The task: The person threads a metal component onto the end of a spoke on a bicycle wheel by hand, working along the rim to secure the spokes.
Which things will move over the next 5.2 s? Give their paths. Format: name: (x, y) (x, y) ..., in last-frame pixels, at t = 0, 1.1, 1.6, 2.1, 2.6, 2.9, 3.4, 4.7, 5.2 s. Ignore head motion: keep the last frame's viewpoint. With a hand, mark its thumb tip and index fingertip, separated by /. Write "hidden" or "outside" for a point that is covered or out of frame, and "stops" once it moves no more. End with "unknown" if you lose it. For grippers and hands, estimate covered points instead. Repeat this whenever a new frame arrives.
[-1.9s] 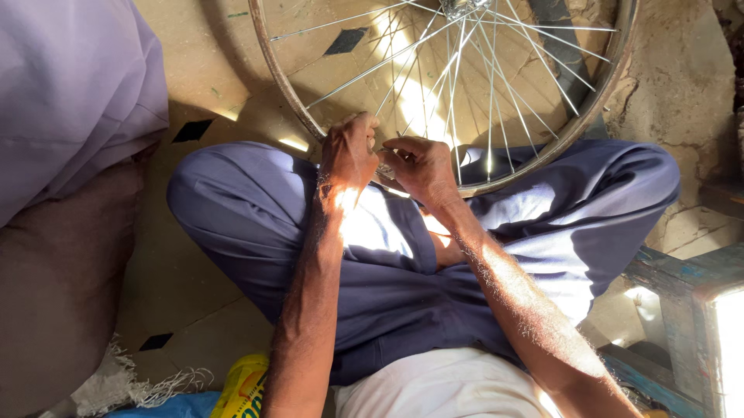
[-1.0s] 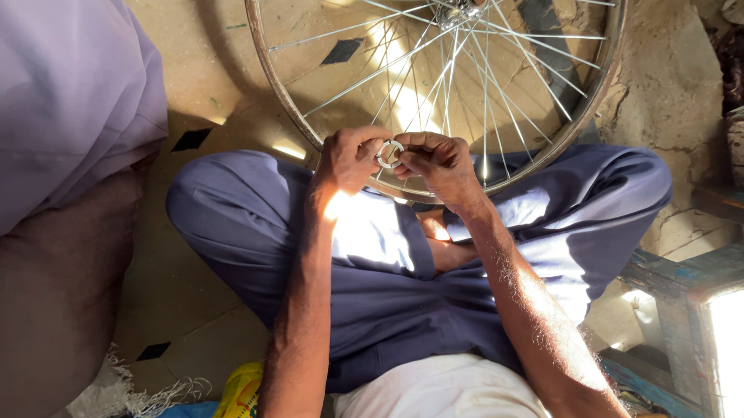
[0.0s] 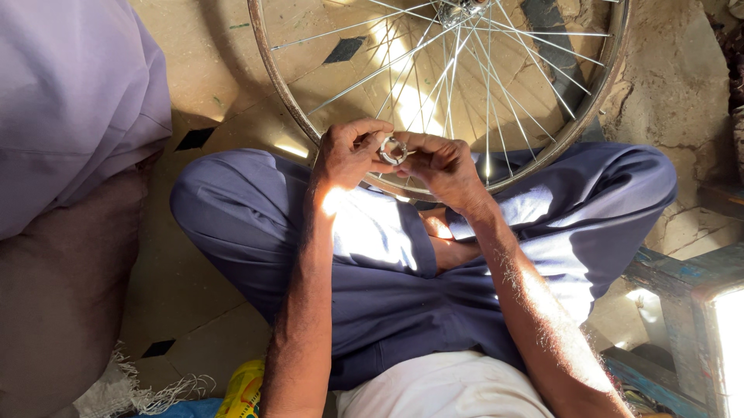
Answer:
ring-shaped metal spoke wrench: (393, 150) (405, 158) (410, 161) (427, 164) (447, 140) (443, 141) (440, 143) (424, 159) (420, 162)
spoked bicycle wheel: (453, 12) (438, 14) (449, 15) (442, 8) (443, 2) (441, 2) (443, 1) (458, 15) (458, 15)
left hand: (383, 133)/(392, 129) (364, 150)/(369, 132) (377, 166)/(380, 141) (379, 166)/(374, 158) (380, 165)/(376, 159) (383, 164)/(378, 156) (383, 164)/(379, 155) (407, 160)/(416, 141) (401, 158)/(414, 143)
right hand: (404, 162)/(395, 139) (422, 171)/(415, 159) (403, 170)/(400, 161) (430, 178)/(427, 172) (470, 139)/(451, 139) (465, 140)/(450, 139) (460, 144)/(445, 143) (429, 176)/(430, 144) (429, 182)/(430, 148)

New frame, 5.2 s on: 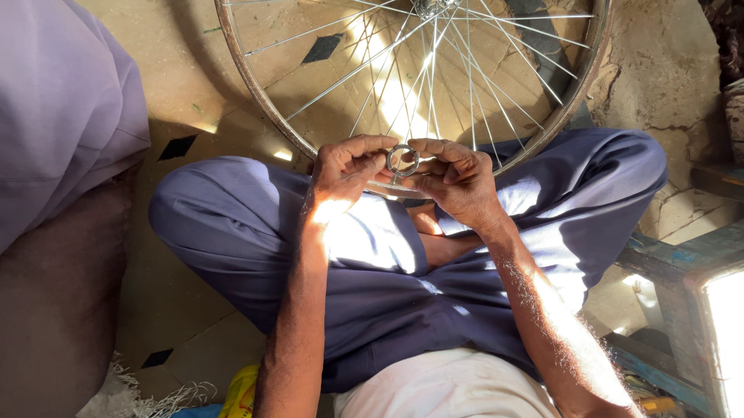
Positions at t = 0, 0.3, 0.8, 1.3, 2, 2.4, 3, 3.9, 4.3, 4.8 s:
ring-shaped metal spoke wrench: (402, 160) (401, 163) (390, 159) (372, 153) (376, 162) (378, 167) (367, 175) stops
spoked bicycle wheel: (428, 5) (428, 5) (428, 5) (419, 15) (431, 22) (436, 7) (418, 3) (402, 3) outside outside
left hand: (383, 158)/(396, 142) (384, 153)/(396, 142) (381, 146)/(387, 136) (363, 144)/(371, 132) (348, 142)/(347, 128) (341, 148)/(342, 136) (329, 147)/(328, 145) (329, 147)/(328, 141) (331, 150)/(328, 142) (335, 151)/(333, 144)
right hand: (413, 180)/(411, 145) (407, 180)/(409, 151) (399, 155)/(395, 146) (379, 149)/(377, 138) (380, 153)/(379, 154) (389, 181)/(364, 152) (353, 161)/(386, 162) (379, 193)/(363, 178) (362, 176)/(378, 169) (386, 185)/(363, 164)

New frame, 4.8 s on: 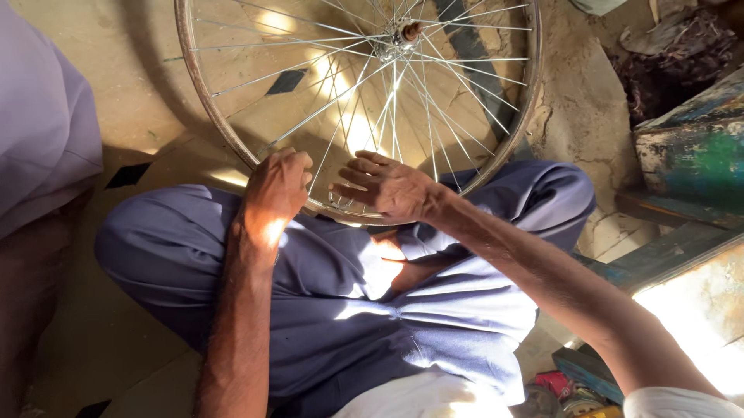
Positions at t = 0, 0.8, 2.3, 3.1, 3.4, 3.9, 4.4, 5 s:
ring-shaped metal spoke wrench: (342, 199) (343, 197) (349, 201) (352, 203) (358, 204) (346, 191) (340, 197) (349, 197)
spoked bicycle wheel: (389, 44) (386, 46) (391, 54) (398, 48) (399, 51) (414, 39) (381, 45) (371, 46)
left hand: (307, 174)/(304, 168) (307, 177)/(305, 170) (309, 172)/(291, 126) (311, 175)/(300, 129) (310, 176)/(300, 134) (343, 196)/(338, 168) (319, 198)/(319, 179) (334, 218)/(325, 203)
right hand: (357, 206)/(336, 186) (353, 210)/(336, 197) (343, 206)/(357, 196) (365, 214)/(350, 204) (370, 215)/(367, 211) (344, 199)/(343, 187) (360, 174)/(345, 166) (357, 194)/(356, 189)

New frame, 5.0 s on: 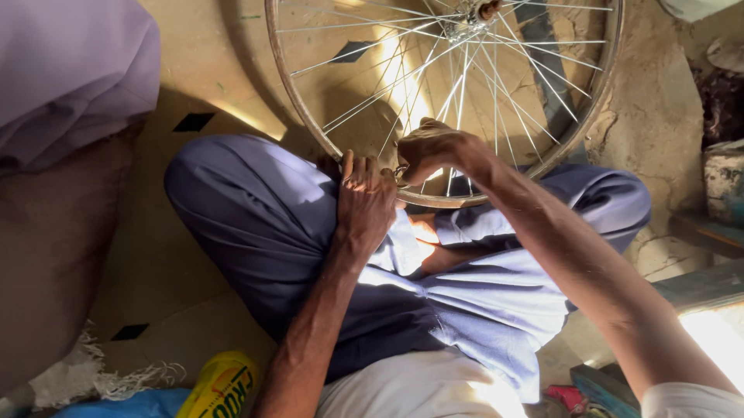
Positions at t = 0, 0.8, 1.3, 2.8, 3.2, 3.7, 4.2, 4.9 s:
ring-shaped metal spoke wrench: (402, 175) (407, 185) hidden (404, 194) (402, 196) (403, 187) (411, 182) (410, 188)
spoked bicycle wheel: (463, 26) (472, 38) (469, 44) (483, 44) (478, 40) (479, 34) (470, 32) (462, 44)
left hand: (386, 193)/(380, 176) (391, 191)/(392, 175) (383, 206)/(385, 184) (404, 193)/(397, 156) (398, 210)/(391, 158) (398, 210)/(393, 156) (397, 207)/(391, 148) (392, 203)/(392, 148)
right hand: (410, 174)/(411, 169) (427, 191)/(407, 182) (393, 190)/(381, 174) (400, 203)/(402, 184) (390, 188)/(399, 181) (410, 180)/(425, 183) (422, 200)/(402, 186) (418, 203)/(396, 188)

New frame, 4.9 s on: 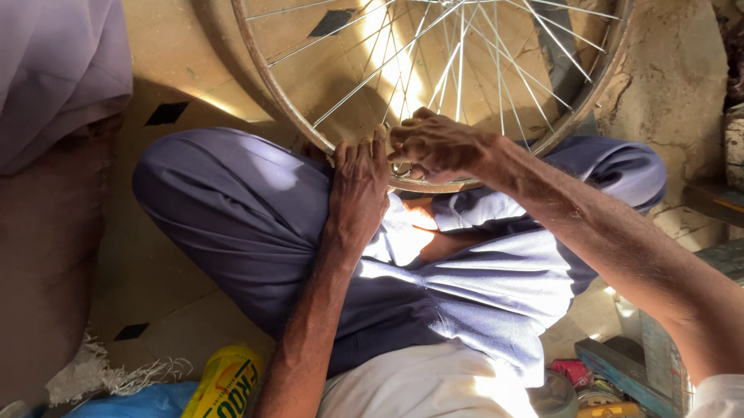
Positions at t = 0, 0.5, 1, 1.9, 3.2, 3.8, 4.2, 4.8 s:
spoked bicycle wheel: (448, 2) outside outside (467, 7) (481, 6) (483, 5) (476, 6) outside
left hand: (382, 184)/(378, 125) (394, 173)/(380, 127) (395, 185)/(388, 131) (389, 194)/(383, 136) (389, 199)/(394, 137) (392, 197)/(394, 139) (400, 186)/(400, 139) (384, 189)/(378, 131)
right hand: (411, 182)/(388, 168) (390, 168)/(388, 143) (414, 178)/(404, 164) (391, 184)/(418, 181) (411, 186)/(407, 176) (411, 194)/(423, 187) (380, 167)/(397, 169) (389, 165)/(404, 160)

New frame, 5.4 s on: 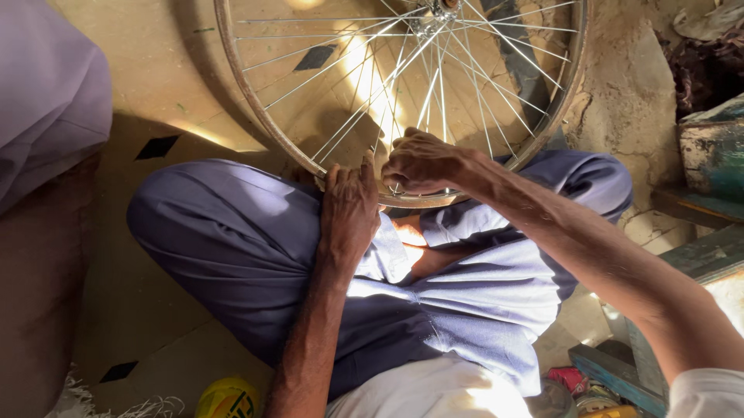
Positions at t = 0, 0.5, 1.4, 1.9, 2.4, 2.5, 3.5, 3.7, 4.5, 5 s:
ring-shaped metal spoke wrench: (395, 186) (402, 185) (405, 184) (407, 184) (397, 184) (394, 187) (431, 166) (428, 153) (416, 153) (409, 180)
spoked bicycle wheel: (427, 22) (432, 24) (442, 21) (445, 23) (442, 24) (441, 25) (415, 34) (415, 33) (416, 46) (418, 53)
left hand: (375, 207)/(366, 150) (410, 204)/(371, 151) (387, 211)/(383, 151) (396, 206)/(382, 153) (396, 207)/(378, 151) (393, 206)/(377, 150) (398, 204)/(379, 154) (398, 204)/(381, 155) (399, 204)/(380, 157) (395, 211)/(379, 161)
right hand: (390, 183)/(408, 187) (408, 203)/(399, 196) (389, 172)/(418, 138) (398, 185)/(405, 165) (393, 180)/(407, 185) (391, 178)/(406, 179) (417, 160)/(415, 143) (414, 148)/(418, 152) (418, 148)/(413, 142) (411, 172)/(408, 166)

